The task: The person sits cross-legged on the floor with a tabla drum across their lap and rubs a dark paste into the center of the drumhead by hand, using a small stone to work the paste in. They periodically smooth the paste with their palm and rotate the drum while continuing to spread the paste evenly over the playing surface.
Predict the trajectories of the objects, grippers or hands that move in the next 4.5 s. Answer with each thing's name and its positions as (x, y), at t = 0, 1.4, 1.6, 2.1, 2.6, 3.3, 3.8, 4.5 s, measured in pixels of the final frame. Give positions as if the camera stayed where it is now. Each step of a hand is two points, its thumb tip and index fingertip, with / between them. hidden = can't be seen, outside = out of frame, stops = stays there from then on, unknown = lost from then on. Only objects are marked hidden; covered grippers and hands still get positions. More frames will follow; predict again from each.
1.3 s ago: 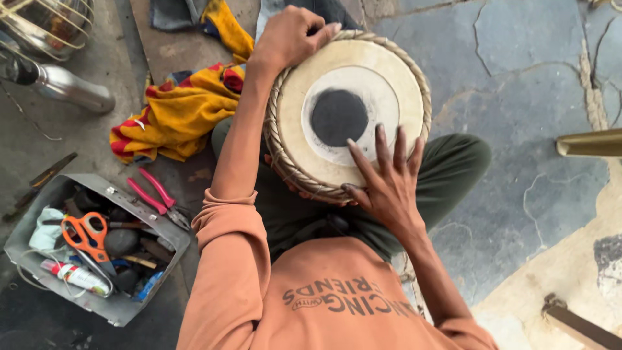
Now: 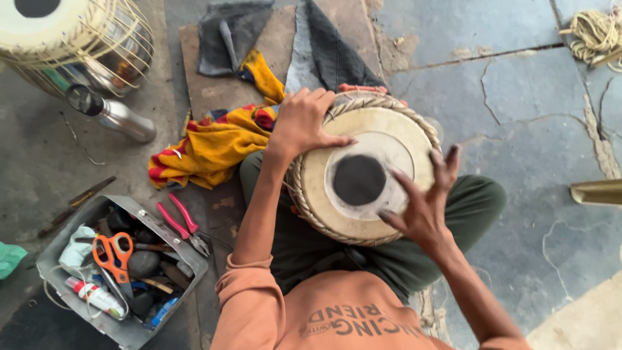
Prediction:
tabla drum with braided rim and black center: (365, 167) (376, 155) (376, 148) (357, 153) (352, 151) stops
small dark rubbing stone: hidden (330, 94) (326, 87) (278, 126) hidden hidden hidden hidden
left hand: (355, 144)/(330, 104) (347, 92)/(333, 94) (340, 83)/(324, 86) (294, 119)/(282, 127) (391, 198)/(386, 196) (390, 188)/(390, 183) (383, 206)/(388, 202) (384, 184)/(391, 177)
right hand: (374, 205)/(395, 166) (399, 162)/(417, 132) (407, 134)/(421, 109) (371, 142)/(367, 106) (372, 111)/(374, 92) (379, 110)/(386, 90) (384, 103)/(392, 91) (399, 93)/(407, 79)

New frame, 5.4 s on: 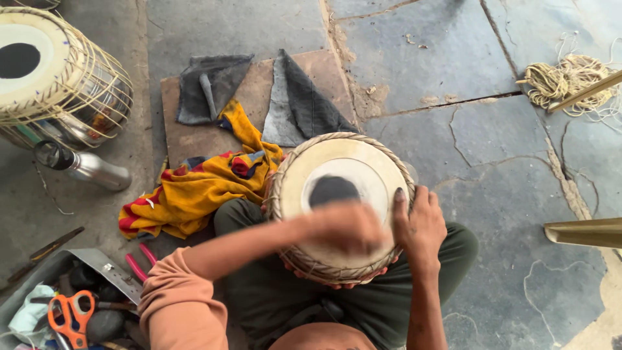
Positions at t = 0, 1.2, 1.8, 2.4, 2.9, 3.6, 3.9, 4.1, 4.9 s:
small dark rubbing stone: hidden hidden hidden hidden hidden hidden hidden (347, 204) (353, 187)
left hand: (361, 234)/(362, 229) (357, 186)/(355, 183) (360, 231)/(358, 227) (368, 241)/(368, 237) (364, 211)/(362, 207) (339, 187)/(335, 179) (367, 215)/(354, 215) (353, 205)/(344, 198) (345, 261)/(297, 219)
right hand: (401, 195)/(414, 194) (406, 198)/(416, 191) (405, 196)/(416, 189) (408, 197)/(418, 191) (409, 197)/(418, 192) (408, 197)/(418, 191) (393, 201)/(410, 181) (360, 198)/(363, 176) (337, 187)/(346, 156)

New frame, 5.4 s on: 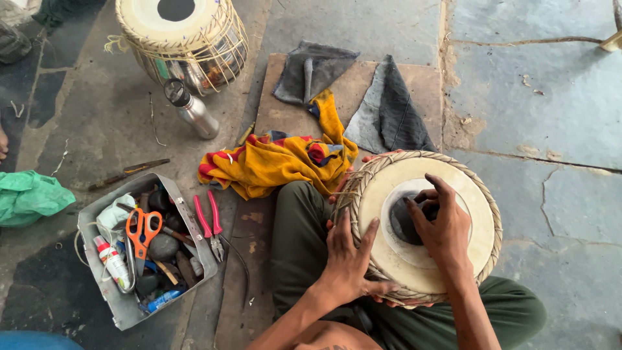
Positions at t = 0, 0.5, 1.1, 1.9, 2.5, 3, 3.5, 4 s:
tabla drum with braided rim and black center: (421, 227) (419, 228) (417, 227) (419, 226) (428, 225) (430, 220) (439, 223) (423, 222)
left hand: (395, 289)/(373, 220) (388, 293)/(389, 232) (387, 291)/(388, 231) (380, 284)/(393, 237) (395, 283)/(384, 218) (425, 279)/(385, 209) (422, 284)/(388, 213) (392, 288)/(358, 219)
right hand: (409, 205)/(431, 178) (406, 209)/(429, 180) (406, 208)/(430, 179) (405, 199)/(421, 172) (421, 181)/(430, 160) (433, 163)/(448, 141) (427, 179)/(428, 166) (446, 169)/(451, 167)

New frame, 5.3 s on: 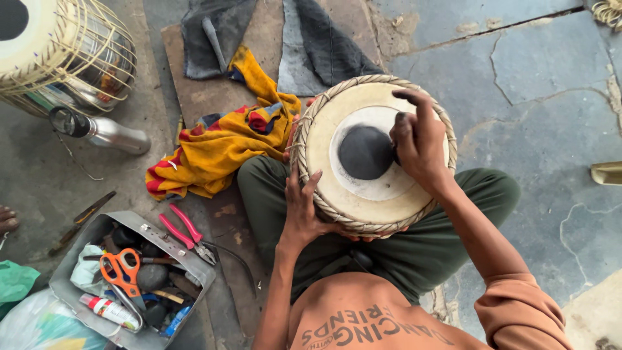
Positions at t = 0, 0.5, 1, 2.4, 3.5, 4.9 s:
small dark rubbing stone: (398, 148) (385, 135) (397, 124) (433, 124) (415, 127) hidden
left hand: (349, 225)/(316, 174) (369, 238)/(349, 190) (381, 241)/(359, 182) (405, 157)/(396, 106) (431, 65)/(432, 24) (424, 64)/(419, 35)
right hand: (401, 114)/(399, 94) (373, 130)/(367, 107) (386, 112)/(381, 95) (479, 81)/(483, 67) (438, 98)/(449, 82) (356, 206)/(347, 197)

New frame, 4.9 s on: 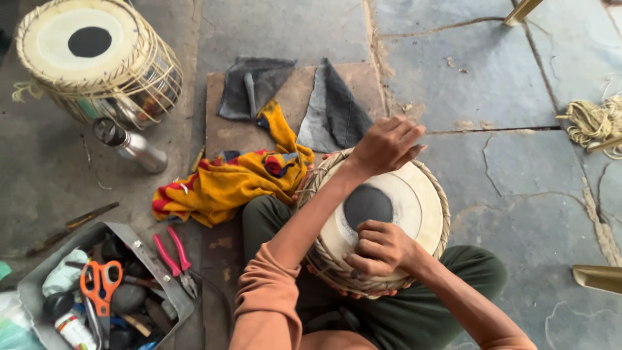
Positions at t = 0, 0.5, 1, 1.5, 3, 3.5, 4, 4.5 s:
tabla drum with braided rim and black center: (374, 222) (374, 219) (380, 219) (386, 216) (377, 219) (382, 215) (372, 217) (378, 215)
small dark rubbing stone: hidden hidden (385, 189) hidden hidden (377, 189) (410, 187) (385, 237)
left hand: (429, 150)/(428, 127) (456, 218)/(469, 180) (348, 204)/(327, 170) (354, 207)/(334, 180) (335, 196)/(317, 173) (351, 244)/(327, 216) (323, 232)/(308, 201) (310, 200)/(317, 176)
right hand: (355, 262)/(348, 252) (348, 292)/(339, 272) (369, 196)/(375, 174) (386, 196)/(392, 189) (366, 208)/(369, 186) (373, 180)/(383, 170) (407, 179)/(407, 173) (382, 230)/(383, 219)

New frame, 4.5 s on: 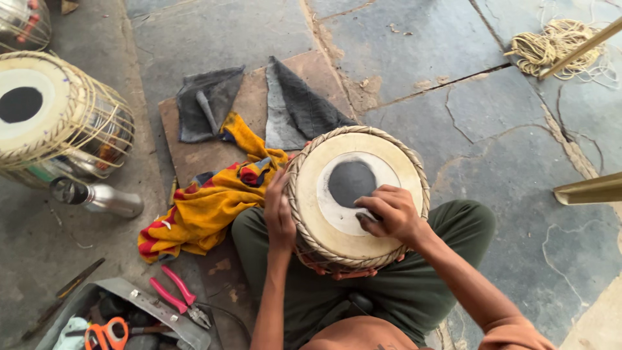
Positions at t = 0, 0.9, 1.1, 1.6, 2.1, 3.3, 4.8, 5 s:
tabla drum with braided rim and black center: (358, 197) (359, 193) (347, 199) (352, 201) (354, 202) (354, 209) stops
small dark rubbing stone: (370, 217) (382, 141) (385, 125) (364, 174) (371, 120) hidden hidden hidden
left hand: (289, 201)/(290, 176) (340, 238)/(302, 217) (303, 235)/(274, 203) (294, 207)/(283, 174) (305, 226)/(288, 200) (363, 170)/(346, 136) (367, 202)/(341, 139) (370, 201)/(341, 137)
right hand: (366, 210)/(363, 200) (347, 181)/(345, 171) (371, 134)/(370, 123) (360, 169)/(360, 154) (365, 131)/(368, 115) (377, 288)/(394, 255) (410, 296)/(434, 251) (415, 306)/(435, 261)

